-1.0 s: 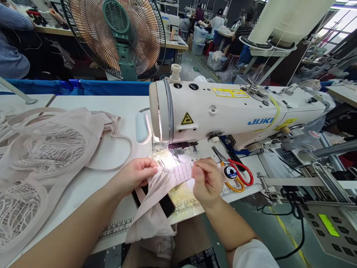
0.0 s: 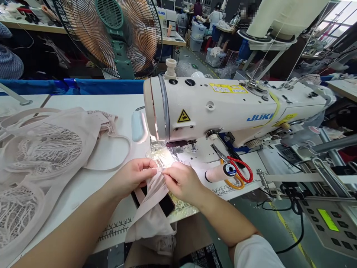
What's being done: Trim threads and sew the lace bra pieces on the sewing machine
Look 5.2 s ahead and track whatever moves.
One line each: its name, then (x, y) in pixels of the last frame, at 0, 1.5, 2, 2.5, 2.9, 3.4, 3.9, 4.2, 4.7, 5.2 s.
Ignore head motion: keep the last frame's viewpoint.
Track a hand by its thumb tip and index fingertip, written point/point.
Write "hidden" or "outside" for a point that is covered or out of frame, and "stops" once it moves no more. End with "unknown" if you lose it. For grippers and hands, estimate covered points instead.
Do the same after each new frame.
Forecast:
pale pink lace bra: (152, 208) (156, 210) (155, 213) (152, 216) (151, 211) stops
left hand: (159, 170)/(154, 176) (158, 173)/(154, 180) (159, 177)/(156, 183) unknown

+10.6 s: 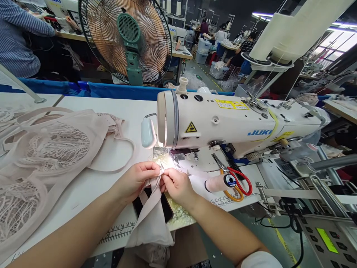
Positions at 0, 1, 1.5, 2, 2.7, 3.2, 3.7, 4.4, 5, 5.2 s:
pale pink lace bra: (152, 214) (151, 214) (150, 214) (151, 215) (155, 215) (155, 216) (155, 217) (159, 219) (157, 216) (156, 217)
left hand: (162, 173)/(157, 178) (161, 173)/(156, 178) (161, 174)/(157, 178) (164, 174)/(159, 179) (166, 175)/(162, 176) (164, 175)/(155, 183) (165, 176)/(159, 182) (165, 179)/(166, 180) (166, 186)/(156, 187) (164, 184)/(155, 186)
right hand: (163, 177)/(159, 181) (165, 179)/(158, 183) (163, 179)/(158, 184) (165, 178)/(162, 184) (167, 177)/(167, 183) (169, 175)/(170, 173) (169, 177)/(172, 177) (170, 174)/(171, 177) (187, 157)/(189, 161) (188, 157)/(191, 161)

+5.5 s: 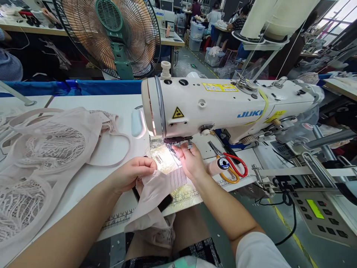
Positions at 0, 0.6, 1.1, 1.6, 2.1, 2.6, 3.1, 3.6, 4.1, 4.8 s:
left hand: (157, 173)/(151, 175) (158, 170)/(150, 173) (160, 172)/(156, 174) (157, 169)/(152, 172) (151, 168)/(153, 172) (153, 168)/(153, 171) stops
right hand: (182, 145)/(184, 148) (167, 164)/(163, 164) (166, 165)/(162, 165) (172, 163)/(165, 162) (167, 173)/(161, 174) (170, 172)/(166, 177) (170, 172)/(168, 178) (169, 172)/(168, 177) (169, 172)/(167, 176) (170, 173)/(171, 179)

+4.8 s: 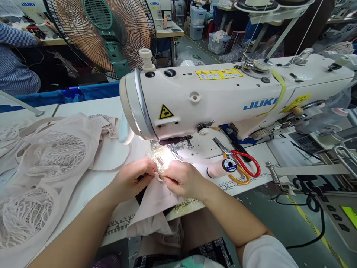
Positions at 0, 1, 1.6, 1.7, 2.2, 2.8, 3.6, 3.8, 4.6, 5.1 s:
pale pink lace bra: (154, 207) (150, 213) (144, 220) (144, 220) (145, 216) (146, 216) (147, 216) (148, 218) outside outside
left hand: (152, 174)/(153, 179) (152, 180)/(152, 181) (151, 182)/(152, 178) (151, 181)/(151, 179) (151, 178)/(150, 175) (151, 178)/(151, 177) (153, 178)/(150, 174) (153, 177)/(151, 175) outside outside
right hand: (169, 178)/(171, 185) (162, 182)/(158, 185) (160, 180)/(157, 184) (159, 179)/(156, 183) (159, 180)/(155, 183) (160, 181)/(157, 185) (156, 183)/(157, 175) (158, 183)/(158, 175) outside outside

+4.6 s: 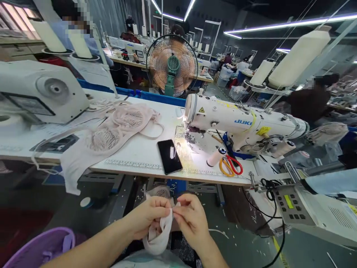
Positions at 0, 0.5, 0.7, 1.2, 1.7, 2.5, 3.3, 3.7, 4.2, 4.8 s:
pale pink lace bra: (159, 231) (169, 243) (166, 246) (162, 248) (161, 249) (163, 247) (163, 246) (166, 233) (164, 236) (165, 227)
left hand: (176, 214)/(166, 216) (175, 264)/(166, 265) (168, 266)/(161, 267) (161, 254)/(157, 254) (163, 262)/(157, 264) (164, 264)/(160, 264) (165, 265)/outside (159, 263)/(157, 262) (154, 267)/outside (161, 253)/(164, 253)
right hand: (178, 215)/(172, 211) (185, 265)/(181, 265) outside unknown

